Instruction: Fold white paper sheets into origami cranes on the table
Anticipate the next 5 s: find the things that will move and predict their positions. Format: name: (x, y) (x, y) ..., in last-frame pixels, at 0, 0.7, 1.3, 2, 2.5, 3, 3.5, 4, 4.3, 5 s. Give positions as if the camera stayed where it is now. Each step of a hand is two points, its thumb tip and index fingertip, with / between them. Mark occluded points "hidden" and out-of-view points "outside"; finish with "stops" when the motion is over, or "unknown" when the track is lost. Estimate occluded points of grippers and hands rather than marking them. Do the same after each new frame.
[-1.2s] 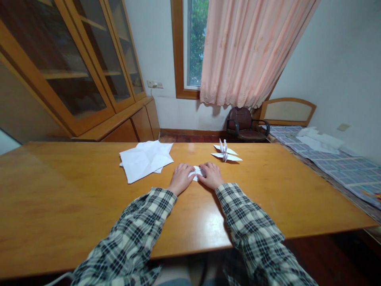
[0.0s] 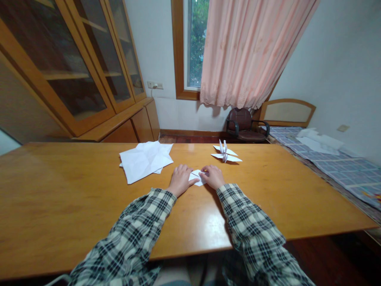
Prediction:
partly folded white origami paper: (196, 178) (197, 178) (196, 179) (197, 177) (196, 175) (195, 170) (195, 173) stops
left hand: (198, 180)/(193, 171) (199, 180)/(192, 172) (198, 181)/(192, 172) (199, 180)/(191, 174) (195, 177)/(194, 172) (188, 174)/(193, 171) (190, 175)/(192, 175) (190, 180)/(195, 175) (190, 179)/(193, 179) (195, 184)/(193, 180)
right hand: (200, 173)/(202, 172) (200, 174)/(202, 174) (199, 175)/(202, 174) (200, 176)/(201, 169) (200, 174)/(201, 173) (202, 176)/(199, 174) (201, 178)/(199, 177) (201, 179)/(199, 178) (201, 180)/(198, 179) (199, 183)/(199, 181)

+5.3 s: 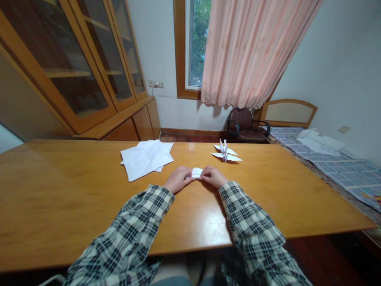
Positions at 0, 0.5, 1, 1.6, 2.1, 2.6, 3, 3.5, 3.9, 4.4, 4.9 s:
left hand: (195, 179)/(193, 178) (195, 176)/(193, 177) (195, 175)/(193, 173) (196, 176)/(196, 169) (195, 176)/(196, 166) (195, 176)/(197, 173) (195, 176)/(197, 175) (195, 176)/(196, 176) (194, 176)/(196, 176) (196, 178)/(195, 172) (197, 179)/(193, 175)
right hand: (200, 178)/(200, 179) (201, 176)/(203, 178) (200, 176)/(202, 174) (200, 171)/(200, 169) (199, 172)/(200, 169) (202, 173)/(200, 172) (204, 175)/(199, 173) (207, 173)/(203, 175) (204, 173)/(204, 171) (199, 180)/(203, 172) (200, 179)/(198, 169)

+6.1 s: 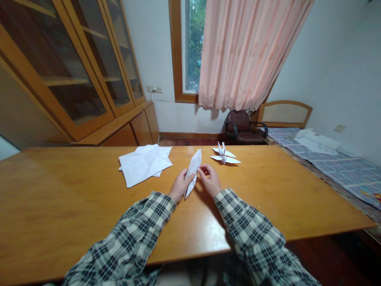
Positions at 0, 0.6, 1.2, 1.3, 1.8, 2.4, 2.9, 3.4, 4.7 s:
partly folded white origami paper: (193, 172) (193, 172) (195, 171) (195, 170) (196, 169) (198, 168) (198, 167) (199, 166) (195, 173)
right hand: (199, 170)/(199, 169) (197, 172)/(197, 174) (197, 171)/(198, 173) (197, 172)/(197, 172) (195, 175)/(198, 178) (196, 173)/(193, 175) (197, 172)/(195, 178) (198, 170)/(195, 176) (197, 171)/(194, 171)

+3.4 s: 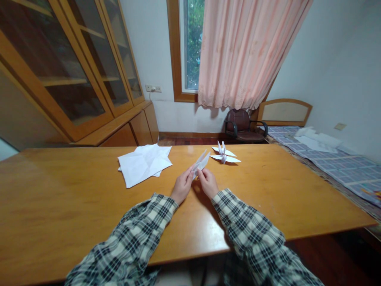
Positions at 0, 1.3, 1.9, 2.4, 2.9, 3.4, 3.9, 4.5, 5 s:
partly folded white origami paper: (199, 165) (195, 173) (197, 177) (196, 179) (196, 181) (196, 183) (192, 179) stops
left hand: (193, 173)/(196, 166) (193, 171)/(191, 169) (195, 174)/(195, 181) (195, 175)/(194, 182) (195, 174)/(196, 179) (197, 175)/(199, 180) (193, 171)/(196, 174) (189, 169)/(191, 174) (191, 171)/(191, 174)
right hand: (198, 170)/(195, 175) (197, 171)/(194, 170) (197, 171)/(194, 175) (199, 169)/(197, 177) (199, 169)/(197, 176) (196, 171)/(195, 178) (194, 174)/(194, 181) (195, 175)/(195, 174) (192, 179)/(190, 178)

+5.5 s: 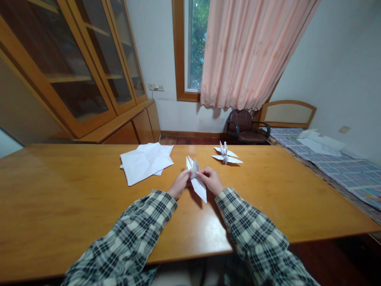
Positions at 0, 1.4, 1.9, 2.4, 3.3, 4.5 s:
partly folded white origami paper: (196, 178) (195, 181) (196, 181) (198, 186) (199, 189) (197, 186)
left hand: (195, 171)/(197, 173) (197, 174)/(198, 177) (198, 174)/(199, 177) (200, 179)/(202, 183) (203, 183)/(204, 187) (195, 172)/(199, 179)
right hand: (197, 173)/(198, 178) (198, 173)/(202, 176) (199, 171)/(202, 170) (198, 172)/(199, 173) (206, 165)/(207, 175) (199, 171)/(203, 180)

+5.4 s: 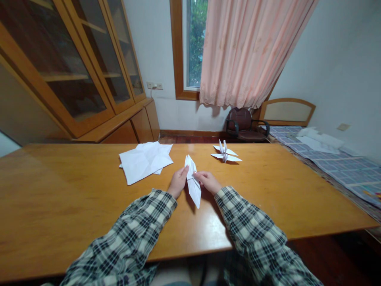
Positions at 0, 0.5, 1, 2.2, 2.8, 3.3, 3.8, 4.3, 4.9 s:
partly folded white origami paper: (193, 180) (194, 180) (195, 176) (198, 186) (197, 189) (196, 181) (197, 178) (195, 175) (197, 173)
left hand: (190, 167)/(191, 175) (189, 167)/(194, 172) (194, 170)/(198, 177) (199, 177)/(197, 186) (197, 173)/(200, 180) (191, 168)/(193, 175) (195, 171)/(194, 180) (193, 169)/(193, 177) (195, 172)/(191, 168)
right hand: (194, 173)/(199, 183) (195, 173)/(200, 182) (197, 170)/(200, 179) (201, 167)/(203, 176) (197, 171)/(200, 180) (196, 171)/(197, 180) (197, 170)/(198, 178) (196, 171)/(197, 178) (198, 169)/(202, 177)

